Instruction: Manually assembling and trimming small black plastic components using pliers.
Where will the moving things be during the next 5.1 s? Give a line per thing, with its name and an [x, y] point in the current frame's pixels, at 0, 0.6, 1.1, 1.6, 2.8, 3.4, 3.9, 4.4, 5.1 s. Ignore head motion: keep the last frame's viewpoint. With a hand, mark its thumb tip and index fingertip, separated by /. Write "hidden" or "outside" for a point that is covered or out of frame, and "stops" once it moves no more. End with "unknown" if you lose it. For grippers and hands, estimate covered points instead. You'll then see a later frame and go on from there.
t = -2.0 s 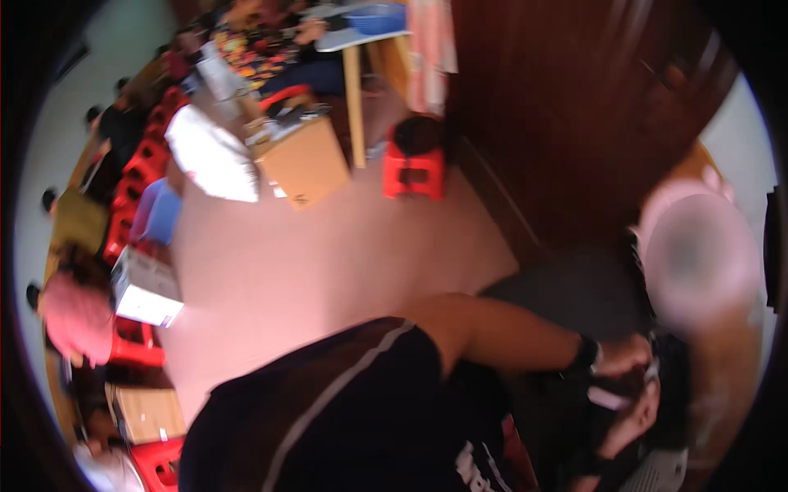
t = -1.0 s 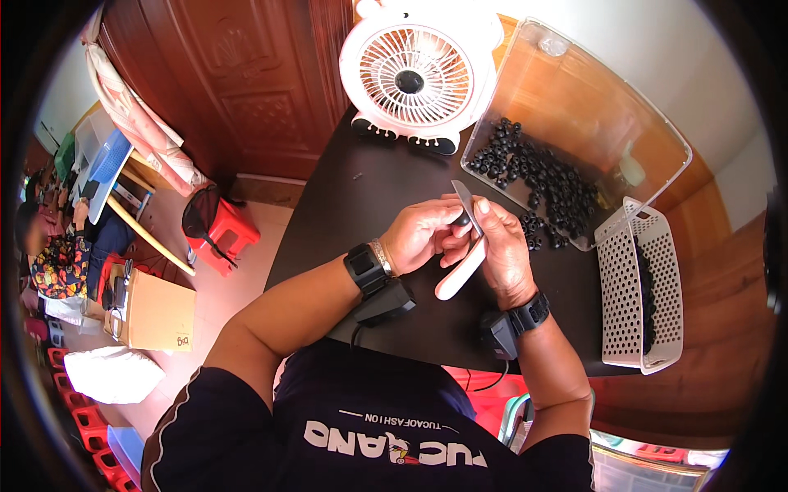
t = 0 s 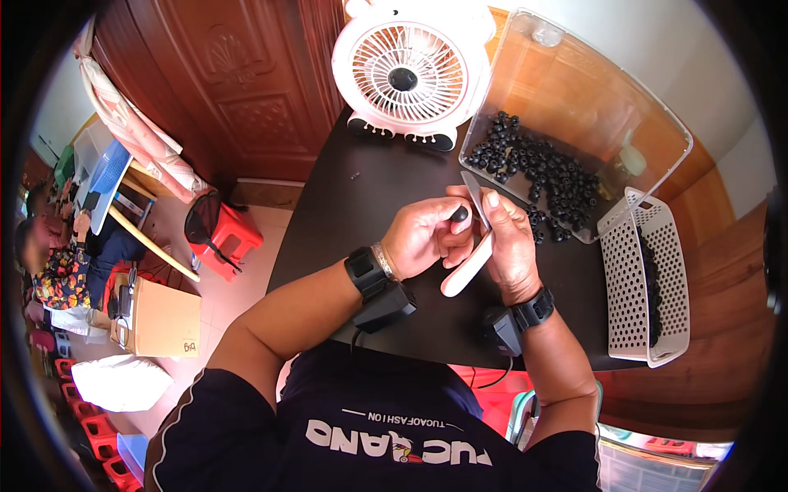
small knife with pale pink handle: [485, 240] [478, 245] [479, 243] [477, 243] [588, 194] [567, 193] [562, 193] [559, 194] [493, 232]
left hand: [453, 199]/[453, 229] [452, 195]/[453, 226] [453, 196]/[453, 225] [456, 198]/[454, 228] [492, 210]/[490, 221] [512, 229]/[507, 217] [498, 226]/[504, 213] [513, 247]/[512, 233] [466, 196]/[473, 210]
right hand: [495, 191]/[456, 192] [481, 198]/[450, 200] [482, 198]/[451, 201] [479, 200]/[451, 209] [612, 172]/[595, 166] [591, 168]/[570, 168] [583, 165]/[561, 170] [583, 164]/[560, 169] [497, 186]/[473, 192]

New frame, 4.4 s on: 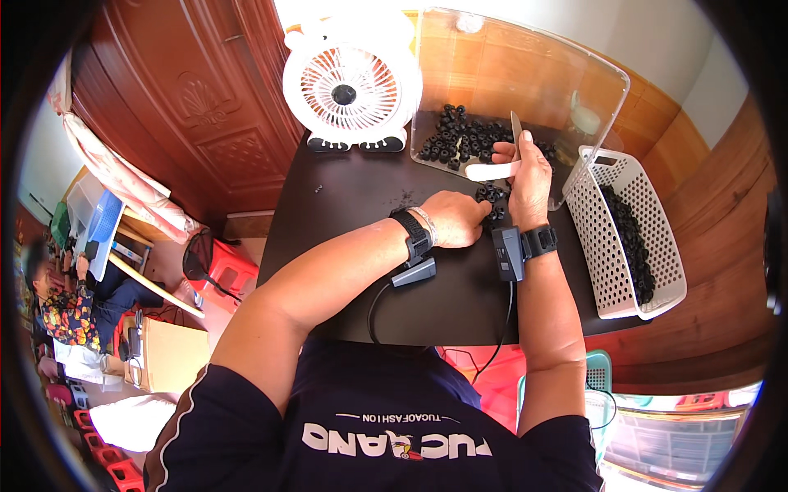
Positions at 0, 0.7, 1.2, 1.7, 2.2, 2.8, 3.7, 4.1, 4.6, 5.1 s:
small knife with pale pink handle: [510, 167] [444, 213] [435, 217] [435, 215] [438, 213] [438, 214] [445, 210] [436, 216] [434, 217] [431, 223]
left hand: [476, 228]/[474, 215] [413, 186]/[424, 198] [409, 180]/[418, 191] [417, 189]/[424, 187] [403, 179]/[411, 186] [413, 187]/[426, 191] [402, 181]/[411, 202] [407, 184]/[422, 201] [409, 186]/[419, 202] [410, 182]/[415, 207]
right hand: [526, 134]/[506, 143] [438, 170]/[419, 181] [430, 175]/[418, 185] [433, 174]/[420, 184] [436, 174]/[422, 183] [437, 172]/[418, 179] [448, 163]/[427, 165] [431, 177]/[412, 190] [429, 174]/[406, 188] [423, 179]/[400, 188]

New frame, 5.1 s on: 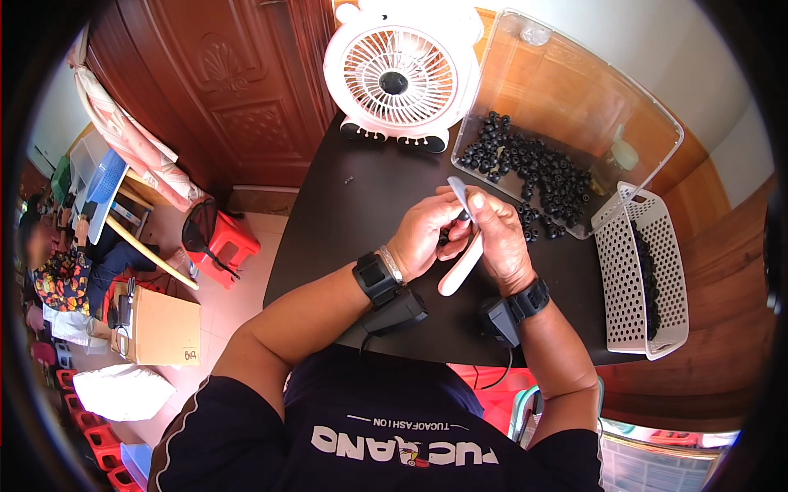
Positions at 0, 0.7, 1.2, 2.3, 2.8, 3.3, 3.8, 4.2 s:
small knife with pale pink handle: [475, 241] [558, 197] [573, 194] [485, 228] [483, 227] [469, 242] [486, 230] [481, 232]
small black plastic cap: [442, 237] [431, 231] hidden hidden hidden [427, 224] [434, 234] [437, 240]
small black plastic cap: [462, 214] [438, 218] hidden hidden hidden [429, 211] [438, 222] [441, 226]
small black plastic cap: hidden hidden hidden hidden [459, 194] [440, 184] [459, 199] [463, 203]
left hand: [458, 194]/[460, 220] [451, 197]/[454, 210] [522, 246]/[522, 236] [462, 190]/[469, 199] [459, 192]/[465, 198] [435, 180]/[442, 193] [453, 186]/[450, 216] [456, 189]/[456, 220]
right hand: [476, 194]/[446, 197] [578, 164]/[556, 164] [596, 172]/[579, 168] [489, 183]/[469, 193] [485, 184]/[467, 188] [461, 209]/[455, 220] [497, 183]/[466, 180] [484, 189]/[456, 190]

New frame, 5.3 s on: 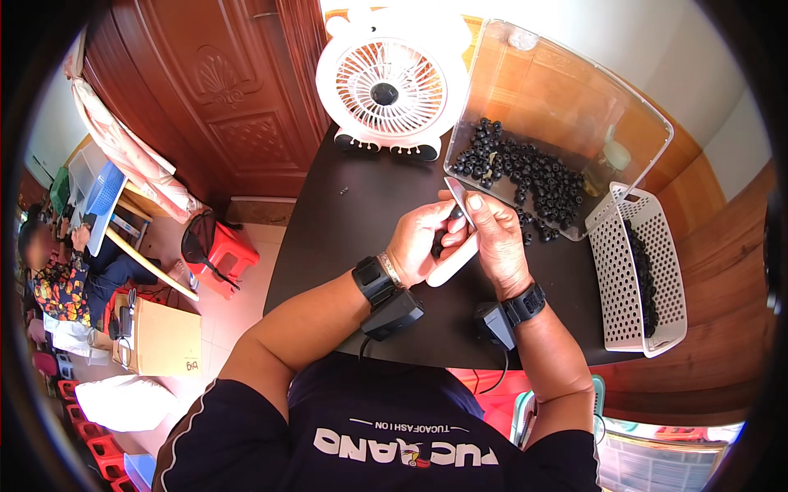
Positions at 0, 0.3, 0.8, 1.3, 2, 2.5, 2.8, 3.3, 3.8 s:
small knife with pale pink handle: [472, 239] [469, 241] [500, 222] [572, 196] [563, 194] [541, 200] [485, 226] [481, 229] [473, 239]
small black plastic cap: hidden hidden hidden hidden hidden [476, 196] [464, 198] [462, 200] [447, 193]
left hand: [449, 197]/[451, 226] [451, 203]/[453, 226] [445, 198]/[453, 226] [460, 200]/[464, 213] [515, 240]/[512, 228] [474, 188]/[480, 202] [455, 190]/[466, 196] [458, 197]/[466, 202] [438, 185]/[448, 202]
right hand: [473, 198]/[449, 199] [469, 200]/[447, 201] [514, 177]/[487, 181] [593, 174]/[576, 170] [587, 170]/[570, 174] [556, 163]/[534, 169] [490, 182]/[466, 187] [485, 185]/[466, 191] [473, 197]/[457, 197]

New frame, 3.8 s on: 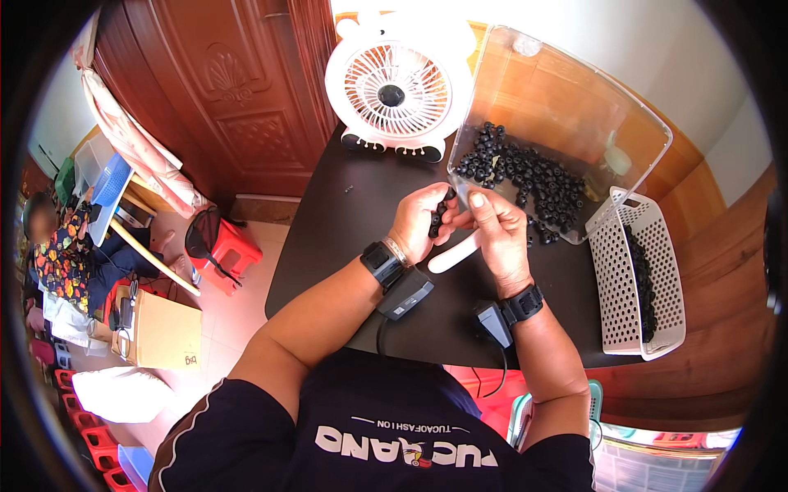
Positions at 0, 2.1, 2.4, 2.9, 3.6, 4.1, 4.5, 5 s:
small knife with pale pink handle: [474, 237] [476, 241] [483, 234] [481, 236] [480, 235] [476, 239] [489, 228] [465, 241]
small black plastic cap: [449, 193] [462, 218] [467, 210] [463, 210] [465, 209] [462, 215] [458, 204] [436, 182]
left hand: [441, 185]/[451, 201] [458, 197]/[463, 221] [461, 199]/[464, 224] [460, 196]/[462, 221] [458, 199]/[463, 218] [459, 201]/[462, 221] [455, 196]/[461, 214] [437, 187]/[446, 206]
right hand: [475, 197]/[459, 197] [475, 196]/[458, 208] [486, 190]/[459, 202] [479, 193]/[466, 217] [480, 192]/[461, 204] [476, 195]/[458, 206] [495, 183]/[472, 182] [466, 200]/[454, 198]

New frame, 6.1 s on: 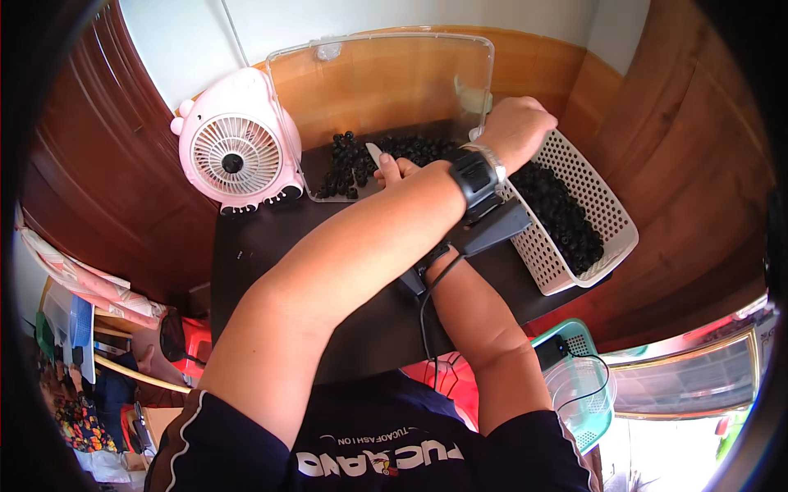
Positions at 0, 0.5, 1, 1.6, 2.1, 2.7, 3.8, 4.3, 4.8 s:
small knife with pale pink handle: [380, 162] [439, 168] [432, 174] [406, 189] [367, 219] [362, 226] [360, 229] [363, 225] [346, 243]
small black plastic cap: hidden hidden hidden [357, 198] [354, 203] [335, 200] [339, 212] [342, 209] hidden
left hand: [552, 125]/[544, 128] [357, 189]/[357, 199] [390, 220]/[380, 208] [357, 198]/[361, 202] [345, 200]/[357, 200] [326, 196]/[342, 202] [331, 199]/[341, 215] [334, 201]/[343, 218] [324, 200]/[335, 200]
right hand: [381, 162]/[384, 177] [452, 135]/[438, 151] [440, 140]/[430, 152] [403, 150]/[387, 165] [357, 182]/[350, 199] [352, 190]/[343, 197] [350, 190]/[333, 206] [354, 184]/[332, 199] [332, 210]/[337, 226]

